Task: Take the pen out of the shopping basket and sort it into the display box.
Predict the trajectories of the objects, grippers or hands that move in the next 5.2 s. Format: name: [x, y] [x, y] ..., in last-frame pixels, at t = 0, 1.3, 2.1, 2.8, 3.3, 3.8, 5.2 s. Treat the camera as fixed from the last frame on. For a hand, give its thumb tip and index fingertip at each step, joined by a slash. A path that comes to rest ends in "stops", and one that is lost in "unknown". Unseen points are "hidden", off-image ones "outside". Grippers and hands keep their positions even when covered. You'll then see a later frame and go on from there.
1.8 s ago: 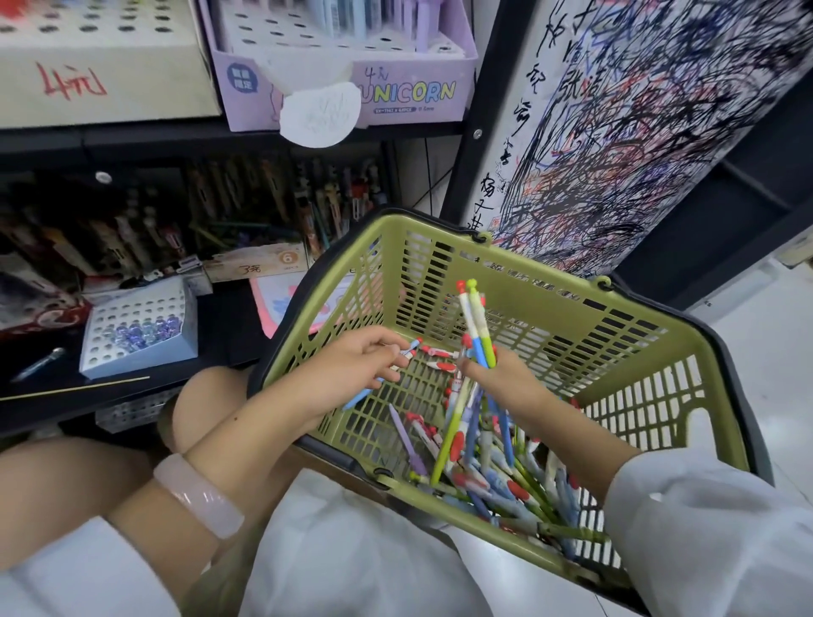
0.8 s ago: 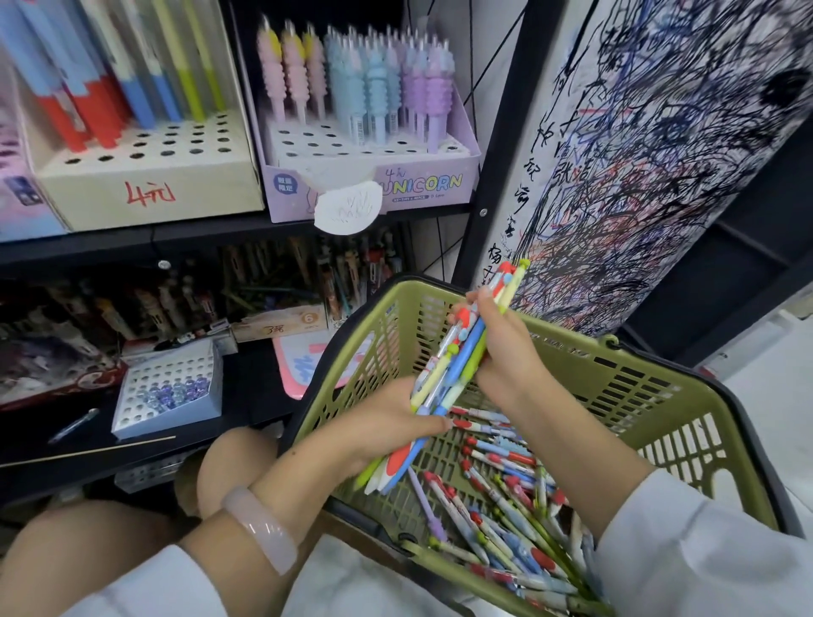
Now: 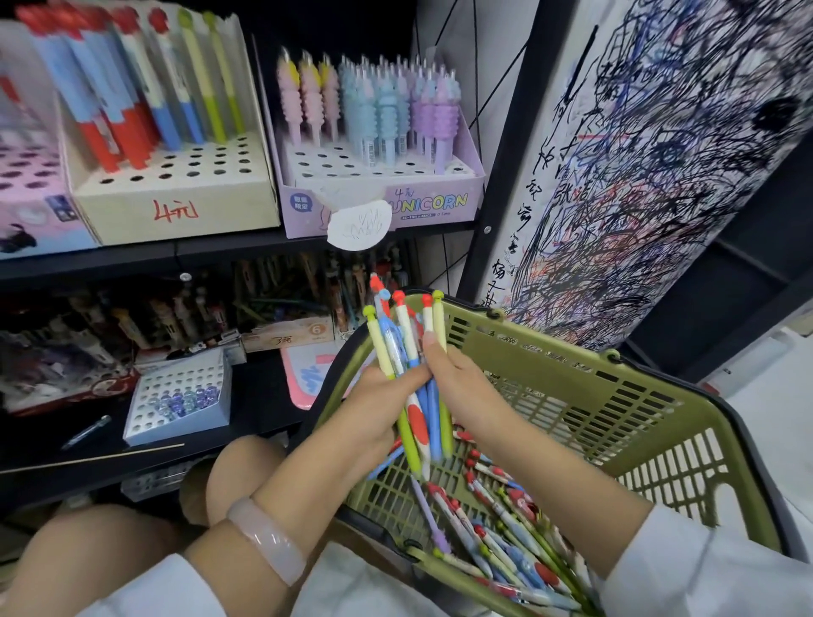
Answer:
green ball-top pen: [442, 369] [220, 45] [201, 63] stops
white and blue pen with red top: [417, 369] outside outside outside outside stops
white and blue pen with red top: hidden [82, 205] [85, 207] [49, 212] [59, 220] [99, 212] [103, 63]
red-topped pale eraser pen: [385, 312] outside outside outside outside outside outside
blue eraser pen with red and white grip: [409, 394] [86, 250] [89, 248] [53, 258] [63, 264] [97, 273] [66, 263]
green ball-top pen: [393, 388] [55, 244] [63, 249] [26, 258] [35, 265] [69, 269] [42, 268]
left hand: [429, 360]/[436, 348] [113, 196]/[112, 186] [113, 200]/[105, 181] [79, 205]/[84, 201] [87, 212]/[91, 206] [108, 205]/[106, 192] [89, 214]/[90, 209]
right hand: [426, 327]/[400, 358] outside/[233, 23] [73, 164]/[97, 191] [168, 12]/[186, 27] [85, 74]/[109, 101] [83, 187]/[93, 188] [74, 140]/[68, 162]

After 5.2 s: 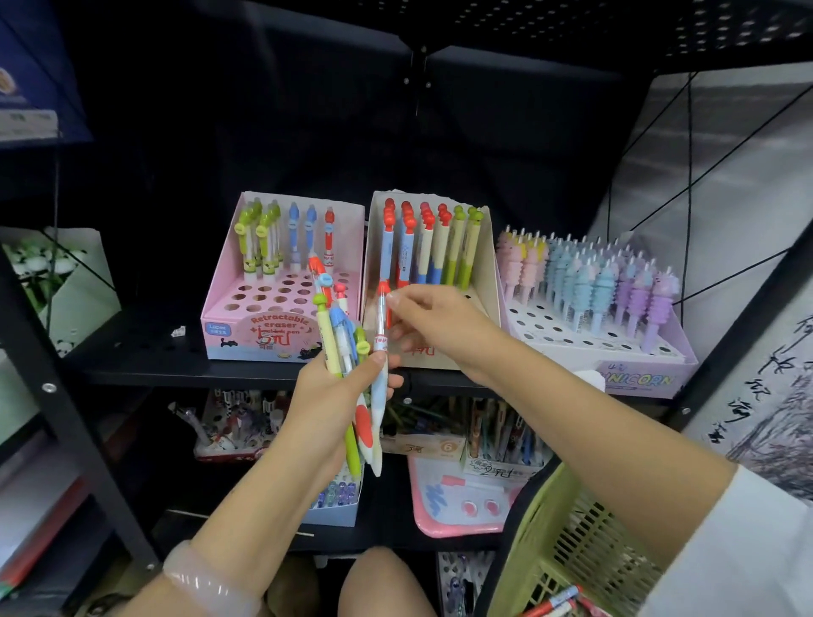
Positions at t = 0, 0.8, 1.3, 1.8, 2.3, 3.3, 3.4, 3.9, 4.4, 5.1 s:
red-topped pale eraser pen: [380, 359] [346, 223] [341, 240] [343, 239] [346, 245] [335, 230] stops
green and white eraser pen: [363, 350] [258, 363] [267, 356] [262, 360] [255, 357] [239, 329] [233, 303] [241, 229] [237, 240] [237, 250]
red-topped pale eraser pen: [323, 280] [186, 240] [193, 239] [188, 238] [179, 241] [148, 246] [133, 248] [120, 262] [151, 261] [298, 206]
pale pink and blue pen with red top: [342, 299] [221, 264] [227, 263] [225, 267] [217, 270] [194, 282] [181, 285] [176, 305] [199, 304] [258, 312]
blue eraser pen with red and white grip: [353, 384] [239, 351] [246, 347] [242, 355] [235, 358] [216, 352] [201, 350] [187, 368] [201, 368] [251, 363]
green ball-top pen: [338, 385] [220, 349] [228, 346] [223, 353] [215, 357] [197, 357] [184, 357] [170, 370] [182, 370] [234, 362]
left hand: [379, 350]/[380, 346] [265, 306]/[260, 307] [270, 304]/[271, 305] [269, 309]/[271, 308] [262, 312]/[265, 310] [236, 304]/[246, 297] [216, 297]/[230, 299] [191, 306]/[207, 311] [212, 307]/[229, 317] [264, 309]/[277, 323]
right hand: [386, 296]/[375, 309] [337, 179]/[351, 173] [344, 207]/[346, 200] [362, 216]/[361, 223] [354, 215]/[363, 217] [225, 282]/[227, 297] [227, 240]/[224, 260] [229, 199]/[241, 201] [233, 236]/[244, 261] [304, 163]/[309, 169]

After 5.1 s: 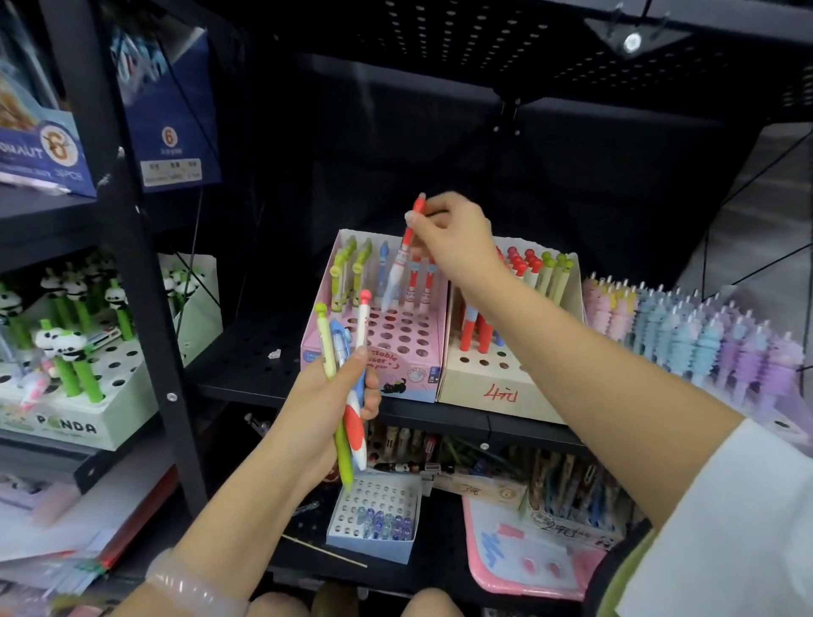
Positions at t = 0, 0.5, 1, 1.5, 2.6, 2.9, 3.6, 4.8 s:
red-topped pale eraser pen: [403, 252] [415, 282] stops
pale pink and blue pen with red top: [361, 350] [348, 348] [349, 350] [497, 286] [530, 298] stops
blue eraser pen with red and white grip: [349, 397] [336, 400] [338, 398] [387, 393] [455, 389] [427, 287] [382, 273] [401, 279]
green ball-top pen: [334, 394] [321, 397] [321, 396] [377, 406] [429, 410] [371, 404] [318, 384] [570, 289]
left hand: [365, 347]/[374, 361] [353, 349]/[362, 363] [348, 345]/[364, 347] [396, 350]/[411, 361] [455, 357]/[473, 361] [389, 348]/[404, 360] [311, 344]/[339, 340] [482, 380]/[500, 362]
right hand: [408, 211]/[411, 217] [426, 263]/[430, 271] [362, 276]/[367, 298] [511, 242]/[509, 259] [462, 322]/[456, 342] [448, 236]/[440, 244] [379, 250]/[394, 243] [583, 254]/[586, 265]

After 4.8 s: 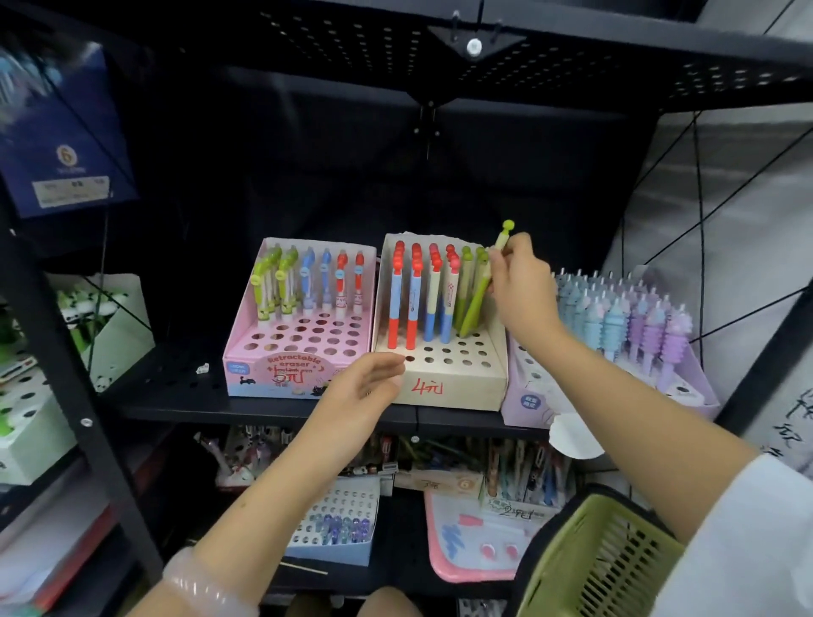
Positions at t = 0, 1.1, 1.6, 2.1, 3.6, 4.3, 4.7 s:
blue and red ball-top pen: hidden hidden hidden hidden outside [624, 583] [545, 554]
blue eraser pen with red and white grip: hidden hidden hidden hidden [649, 538] [556, 593] [490, 560]
light blue unicorn pen: hidden hidden hidden hidden [606, 557] [537, 541] [474, 501]
red-topped pale eraser pen: hidden hidden hidden hidden hidden [518, 498] [454, 478]
green ball-top pen: hidden hidden hidden hidden [571, 615] [510, 586] [455, 568]
left hand: [398, 375]/[411, 356] [571, 557]/[586, 546] outside outside [612, 581]/[627, 606] [563, 570]/[570, 576] [513, 538]/[509, 547]
right hand: [492, 245]/[497, 255] [580, 508]/[572, 516] outside outside [637, 538]/[603, 549] [594, 540]/[564, 508] [533, 461]/[518, 497]

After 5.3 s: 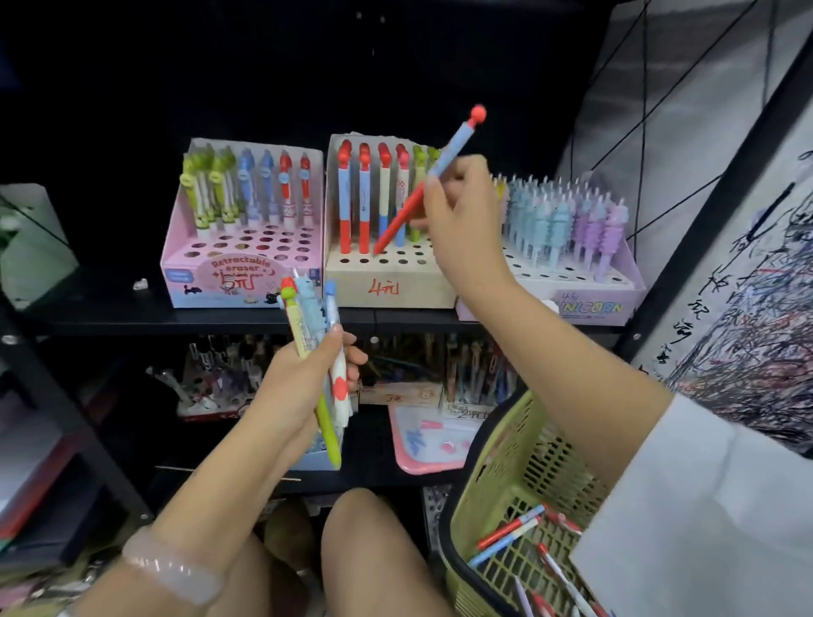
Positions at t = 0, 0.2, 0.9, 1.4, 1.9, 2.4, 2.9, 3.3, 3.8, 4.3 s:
blue and red ball-top pen: [428, 181] [368, 186] [345, 206] stops
blue eraser pen with red and white grip: [337, 356] [328, 352] [313, 348] [273, 334] [259, 153] [269, 183] stops
light blue unicorn pen: [314, 324] [301, 327] [286, 325] [240, 306] [181, 306] [159, 295] [158, 295] [206, 290] [416, 239] [585, 214]
red-topped pale eraser pen: [290, 290] [273, 291] [256, 304] [209, 287] [165, 306] [140, 305] [138, 307] [182, 302] [356, 312] [433, 316]
green ball-top pen: [313, 375] [298, 375] [277, 371] [233, 353] [174, 344] [144, 339] [143, 339] [185, 333] [344, 336] [418, 340]
left hand: [338, 324]/[355, 337] [323, 325]/[342, 336] [309, 319]/[328, 328] [264, 296]/[282, 304] [188, 284]/[210, 288] [161, 278]/[182, 276] [162, 280]/[184, 279] [203, 272]/[232, 281] [371, 284]/[378, 285] [445, 291]/[450, 300]
right hand: [428, 174]/[429, 176] [367, 181]/[372, 179] [340, 221]/[355, 225] [268, 253]/[276, 255] [257, 98]/[260, 98] [258, 135]/[267, 141] [262, 158]/[277, 147] [191, 232]/[188, 235] [425, 181]/[421, 178] [608, 166]/[608, 164]

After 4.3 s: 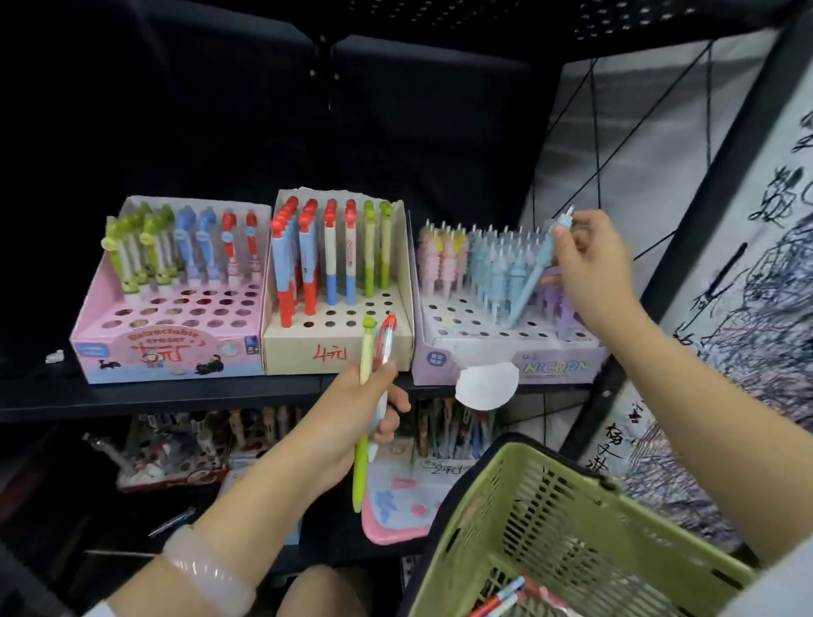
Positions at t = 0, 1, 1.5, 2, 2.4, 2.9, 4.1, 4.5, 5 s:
light blue unicorn pen: [540, 270] [535, 287] stops
red-topped pale eraser pen: [380, 385] [386, 386] [387, 368] [295, 347] [235, 218] [249, 245] stops
green ball-top pen: [363, 413] [369, 421] [357, 439] [245, 426] [141, 399] [115, 385] [280, 261] [401, 233] [388, 254]
left hand: [394, 357]/[398, 367] [397, 367]/[406, 371] [393, 370]/[403, 368] [277, 348]/[298, 342] [153, 331]/[168, 349] [132, 341]/[148, 330] [275, 355]/[270, 326] [311, 365]/[315, 337] [308, 374]/[316, 350]
right hand: [559, 221]/[560, 219] [538, 269]/[541, 260] [371, 320]/[390, 335] [296, 287]/[295, 291] [227, 166]/[237, 158] [240, 217]/[250, 211] [307, 202]/[301, 211] [412, 194]/[420, 203] [393, 235]/[401, 243]

